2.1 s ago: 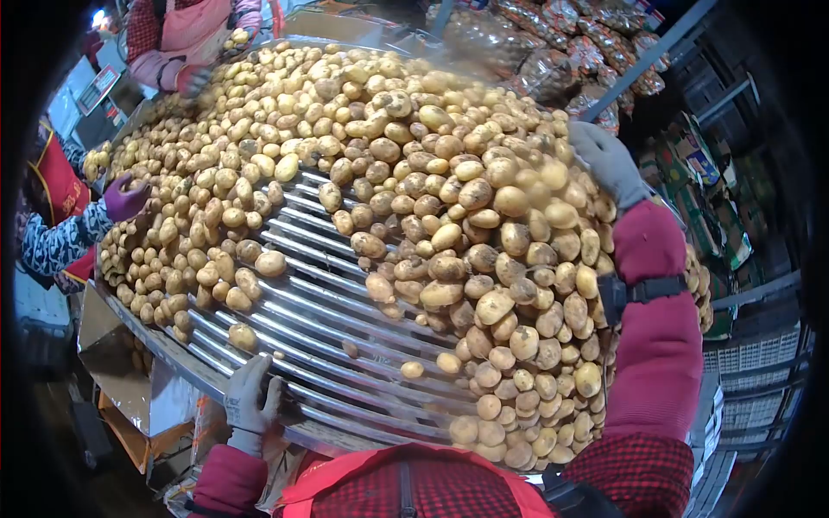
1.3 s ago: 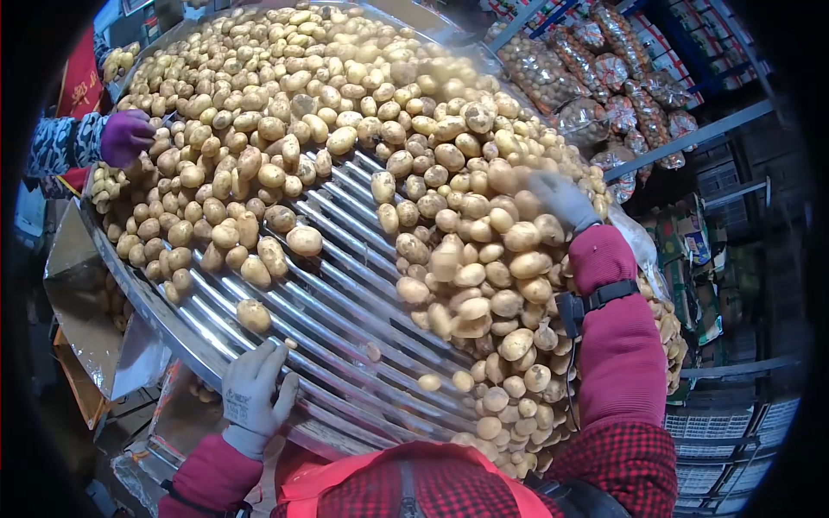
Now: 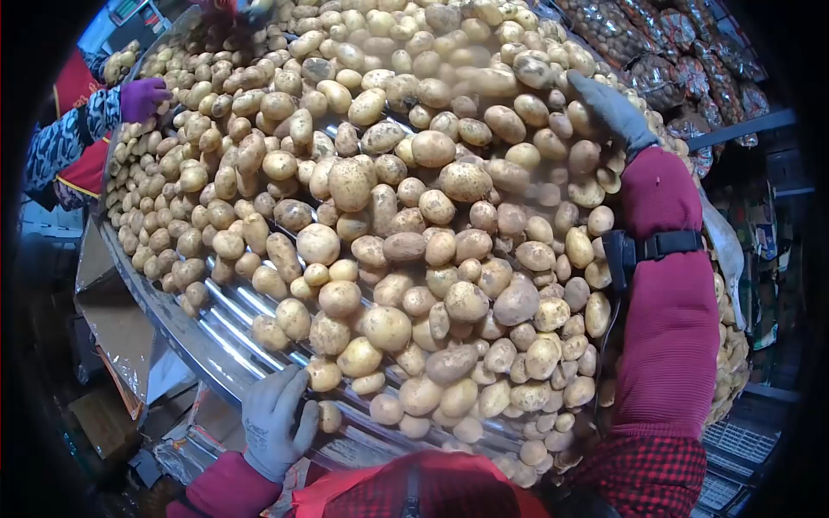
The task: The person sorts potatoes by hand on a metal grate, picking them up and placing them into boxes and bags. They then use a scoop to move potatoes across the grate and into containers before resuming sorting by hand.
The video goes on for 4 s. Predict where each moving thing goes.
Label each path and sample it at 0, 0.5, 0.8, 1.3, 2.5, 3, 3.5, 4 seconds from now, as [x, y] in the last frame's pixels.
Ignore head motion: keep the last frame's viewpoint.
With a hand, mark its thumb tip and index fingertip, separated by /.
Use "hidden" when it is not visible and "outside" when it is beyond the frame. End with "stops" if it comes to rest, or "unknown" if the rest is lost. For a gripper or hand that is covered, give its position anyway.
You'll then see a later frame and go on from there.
yellow potato: hidden hidden hidden hidden [515, 354] [510, 353] [216, 406] hidden
left hand: [311, 408]/[302, 375] [308, 414]/[293, 384] [309, 420]/[292, 390] [312, 416]/[296, 385] [498, 349]/[529, 324] [483, 352]/[519, 324] [187, 396]/[195, 364] [209, 406]/[185, 387]
right hand: [572, 73]/[569, 77] [521, 112]/[508, 100] [462, 153]/[461, 135] [357, 352]/[355, 283] [467, 447]/[478, 426] [462, 439]/[465, 420] [501, 411]/[488, 382] [504, 405]/[493, 372]

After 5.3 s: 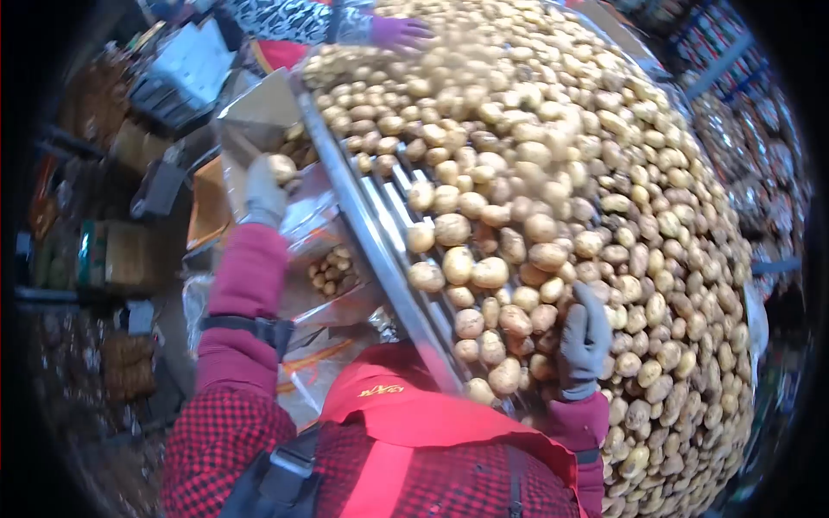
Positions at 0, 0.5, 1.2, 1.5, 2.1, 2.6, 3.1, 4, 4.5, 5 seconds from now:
yellow potato: hidden hidden [522, 199] [500, 194] [400, 170] hidden hidden hidden hidden hidden
left hand: [270, 151]/[279, 152] [546, 166]/[542, 122] [525, 218]/[536, 193] [505, 190]/[510, 172] [387, 152]/[397, 138] [282, 150]/[263, 148] [507, 225]/[517, 188] [325, 127]/[316, 109] [598, 131]/[607, 100] [574, 147]/[574, 121]
right hand: [577, 308]/[580, 288] [594, 253]/[595, 232] [592, 246]/[595, 226] [579, 262]/[593, 234] [567, 259]/[578, 236] [567, 257]/[576, 235] [569, 256]/[578, 234] [577, 254]/[583, 232] [606, 245]/[604, 226] [607, 243]/[605, 224]

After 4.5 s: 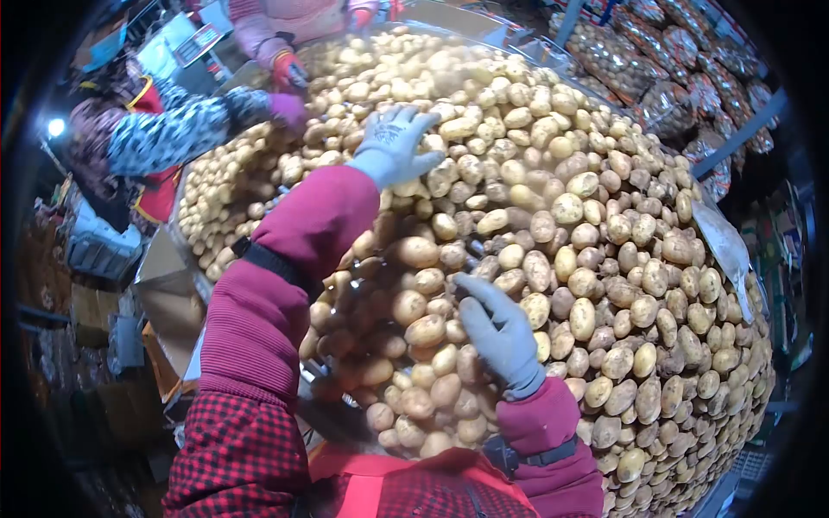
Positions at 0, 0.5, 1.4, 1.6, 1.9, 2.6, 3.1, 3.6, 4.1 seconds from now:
oval yellow potato: hidden hidden [416, 146] [415, 147] [400, 186] [257, 242] [327, 254] [296, 239] [225, 293]
brownish potato: hidden hidden hidden hidden hidden [314, 256] [302, 290] [293, 286] [243, 329]
left hand: [432, 159]/[431, 117] [415, 191]/[409, 160] [420, 159]/[423, 137] [413, 172]/[418, 155] [405, 198]/[407, 185] [250, 226]/[261, 215] [310, 270]/[344, 237] [299, 251]/[306, 210] [219, 301]/[228, 274]

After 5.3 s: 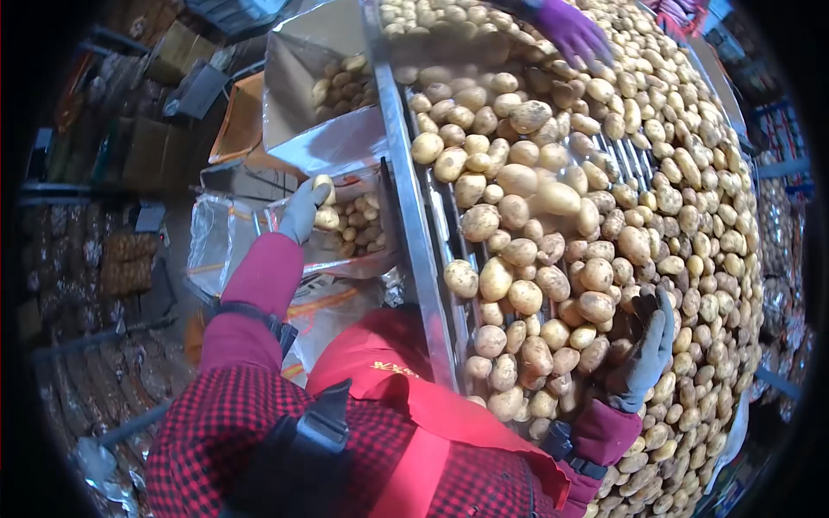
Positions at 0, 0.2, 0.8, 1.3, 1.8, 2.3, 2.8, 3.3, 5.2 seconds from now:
oval yellow potato: hidden hidden hidden hidden hidden hidden [640, 131] [695, 205] [341, 73]
left hand: [326, 188]/[331, 182] [324, 199]/[324, 191] [444, 168]/[455, 129] [565, 219]/[568, 200] [552, 125]/[553, 102] [602, 138]/[617, 119] [633, 137]/[638, 131] [703, 202]/[709, 199] [337, 53]/[334, 42]
right hand: [660, 314]/[658, 290] [659, 313]/[657, 290] [654, 313]/[657, 291] [658, 317]/[660, 293] [654, 317]/[658, 293] [660, 312]/[661, 290] [675, 302]/[674, 284] [699, 316]/[697, 290] [676, 308]/[689, 284]

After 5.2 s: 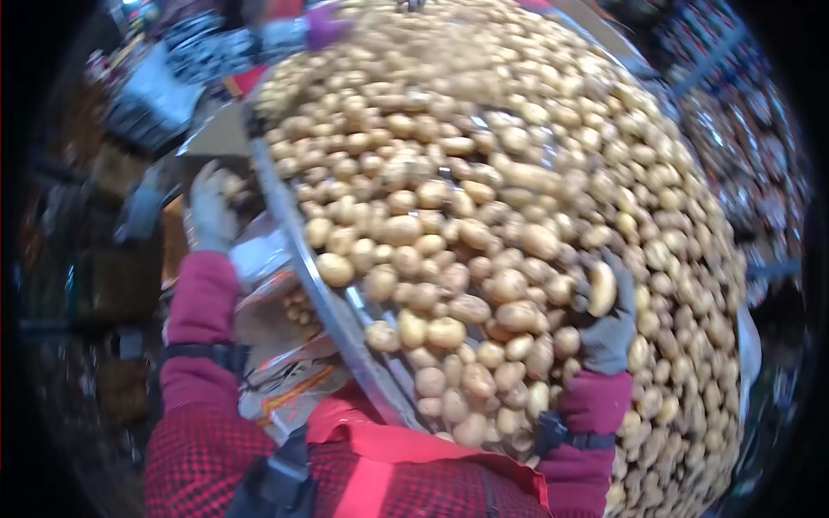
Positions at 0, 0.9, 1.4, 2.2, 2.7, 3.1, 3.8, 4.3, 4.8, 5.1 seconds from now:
pale oval potato: hidden hidden hidden hidden [614, 183] [572, 183] [503, 175] [353, 209] [262, 296] hidden
left hand: [223, 173]/[220, 161] [623, 202]/[631, 190] [624, 181]/[625, 170] [601, 207]/[602, 197] [612, 188]/[613, 181] [566, 192]/[574, 185] [498, 128]/[521, 161] [347, 201]/[358, 179] [250, 284]/[256, 270] [274, 270]/[266, 247]
right hand: [600, 282]/[607, 252] [601, 297]/[603, 253] [626, 272]/[602, 250] [624, 272]/[601, 251] [621, 273]/[603, 250] [623, 269]/[598, 249] [617, 274]/[600, 250] [617, 275]/[604, 250] [622, 271]/[603, 247] [627, 280]/[620, 249]

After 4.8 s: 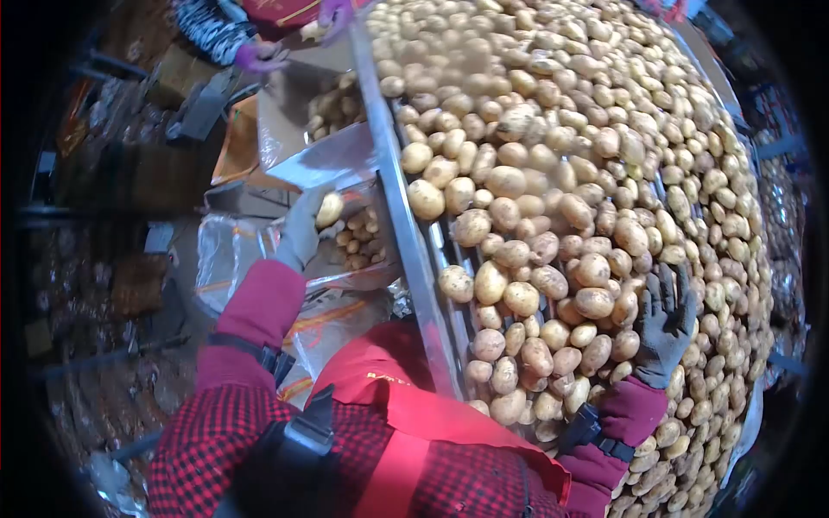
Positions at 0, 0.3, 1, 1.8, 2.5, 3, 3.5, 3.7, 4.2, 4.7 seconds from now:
speckled yellow potato: hidden hidden hidden hidden hidden [706, 276] [640, 259] [645, 297] [591, 297] [554, 228]
left hand: [320, 194]/[330, 181] [354, 184]/[351, 159] [633, 188]/[642, 174] [553, 185]/[579, 156] [526, 168]/[560, 138] [530, 165]/[561, 135] [533, 164]/[562, 133] [540, 167]/[563, 133] [584, 296]/[610, 261] [573, 225]/[573, 197]
right hand: [691, 297]/[680, 268] [694, 307]/[694, 275] [688, 302]/[691, 274] [698, 304]/[688, 271] [717, 282]/[709, 265] [702, 263]/[705, 265] [634, 260]/[638, 239] [655, 286]/[639, 261] [616, 327]/[607, 288] [672, 302]/[655, 267]

